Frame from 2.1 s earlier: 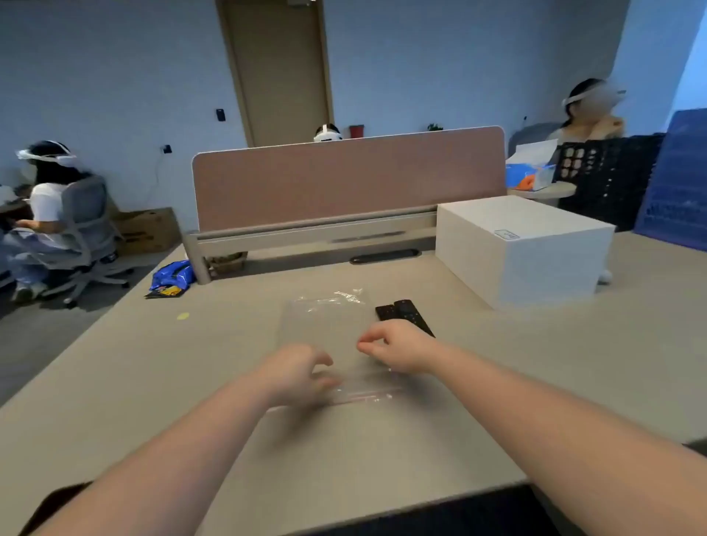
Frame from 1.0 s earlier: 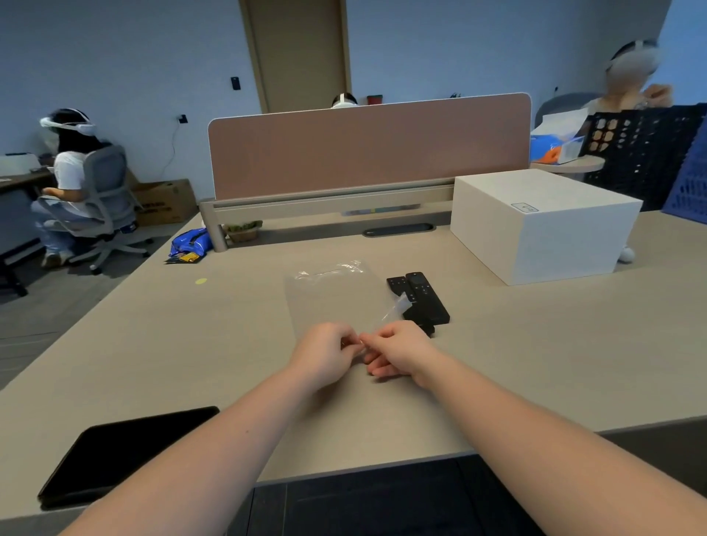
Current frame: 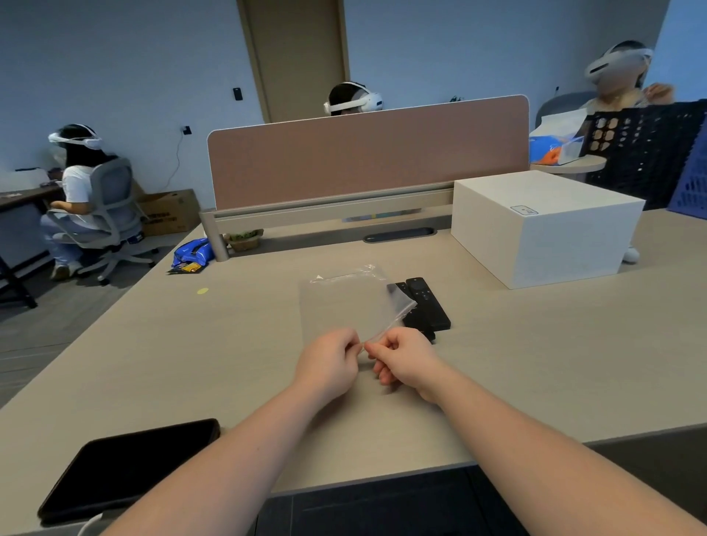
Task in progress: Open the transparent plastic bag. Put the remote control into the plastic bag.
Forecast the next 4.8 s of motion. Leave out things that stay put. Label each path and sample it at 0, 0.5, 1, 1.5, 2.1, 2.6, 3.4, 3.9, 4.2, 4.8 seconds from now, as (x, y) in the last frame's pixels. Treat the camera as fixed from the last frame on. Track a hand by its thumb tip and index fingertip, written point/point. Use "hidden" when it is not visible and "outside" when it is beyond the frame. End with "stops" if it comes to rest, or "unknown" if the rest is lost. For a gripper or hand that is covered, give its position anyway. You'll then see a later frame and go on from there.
transparent zip plastic bag: (349, 311) (353, 310) (350, 316) (336, 310) (334, 315) (338, 315) (331, 316) (331, 313) (324, 306) (326, 310)
black remote with number keypad: (411, 311) (411, 311) (411, 311) (411, 311) (412, 311) (415, 312) (356, 337) (344, 331) (321, 320) (304, 304)
left hand: (357, 341)/(355, 348) (366, 349)/(366, 353) (316, 307)/(315, 314) (283, 287)/(294, 273) (303, 330)/(318, 319) (320, 335)/(320, 329) (286, 305)/(297, 306) (324, 313)/(326, 320) (316, 317)/(320, 322) (306, 325)/(311, 330)
right hand: (366, 342)/(372, 355) (372, 346)/(376, 360) (379, 348)/(381, 359) (385, 350)/(381, 360) (416, 332)/(433, 330) (423, 324)/(432, 326) (395, 364)/(394, 332) (359, 342)/(362, 338) (327, 340)/(338, 340) (331, 342)/(322, 337)

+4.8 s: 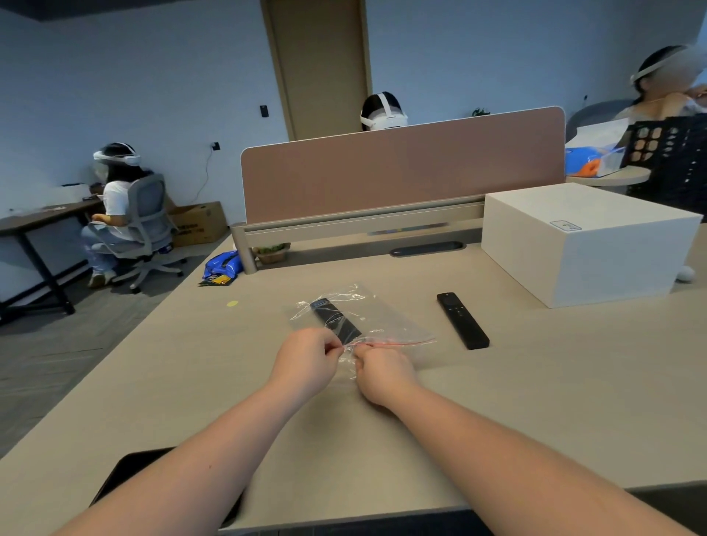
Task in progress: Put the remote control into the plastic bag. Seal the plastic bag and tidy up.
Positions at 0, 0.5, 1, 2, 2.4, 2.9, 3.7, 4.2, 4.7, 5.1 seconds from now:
transparent zip plastic bag: (357, 327) (364, 335) (370, 336) (366, 332) (363, 334) (354, 326) (354, 330) (355, 329) (351, 328) (348, 327)
slim black remote: (463, 319) (462, 319) (463, 321) (427, 342) (410, 346) (368, 328) (358, 314) stops
left hand: (338, 343)/(342, 348) (350, 334)/(352, 339) (349, 337)/(348, 339) (339, 321)/(352, 316) (351, 327)/(363, 312) (343, 338)/(365, 315) (342, 336)/(362, 324) (349, 368)/(352, 367) (341, 365)/(340, 352) (309, 400)/(305, 395)
right hand: (362, 361)/(352, 354) (465, 335)/(464, 327) (465, 338)/(480, 337) (456, 354)/(444, 348) (419, 354)/(423, 366) (380, 349)/(378, 341) (396, 356)/(389, 353) (410, 352)/(408, 361) (378, 357)/(362, 324) (359, 353)/(363, 358)

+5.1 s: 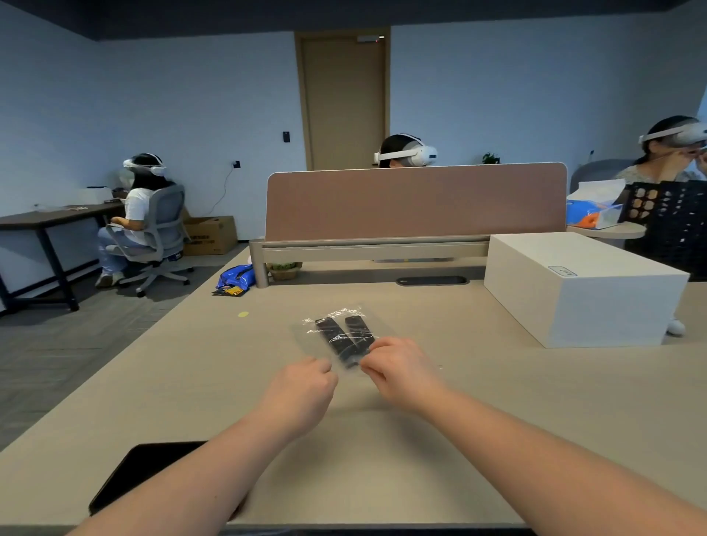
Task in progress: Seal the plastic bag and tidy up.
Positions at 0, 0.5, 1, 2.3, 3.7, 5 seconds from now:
transparent zip plastic bag: (356, 345) (352, 349) (352, 349) (352, 349) (346, 365) (385, 354)
black remote with number keypad: (338, 340) (336, 341) (335, 342) (335, 342) (334, 345) (369, 333)
slim black remote: (362, 336) (359, 337) (359, 336) (358, 337) (360, 346) (394, 334)
left hand: (312, 412)/(310, 405) (306, 416)/(303, 405) (307, 416)/(310, 406) (308, 414)/(309, 411) (274, 399)/(277, 404) (373, 359)/(366, 337)
right hand: (364, 370)/(367, 377) (353, 405)/(349, 395) (344, 397)/(354, 395) (354, 402)/(352, 401) (485, 385)/(477, 391) (428, 354)/(418, 335)

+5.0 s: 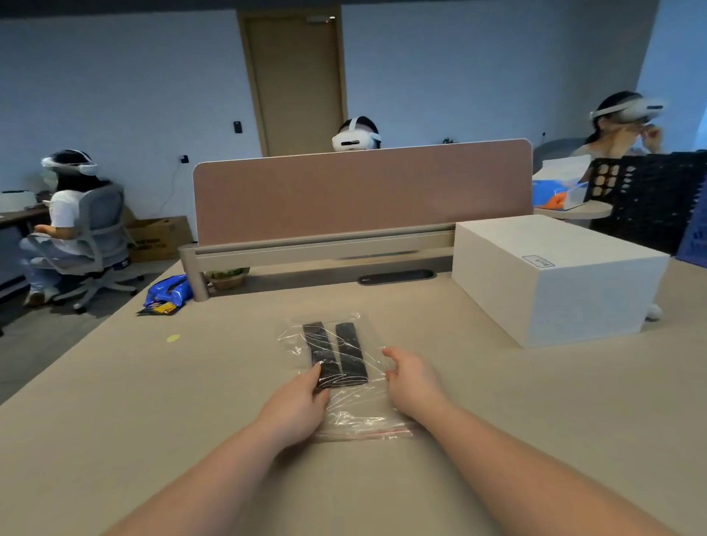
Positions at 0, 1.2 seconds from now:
transparent zip plastic bag: (344, 376) (438, 322)
black remote with number keypad: (321, 354) (429, 302)
slim black remote: (351, 353) (451, 304)
left hand: (329, 385)/(320, 357) (434, 330)/(418, 310)
right hand: (394, 370)/(381, 347) (493, 322)/(483, 315)

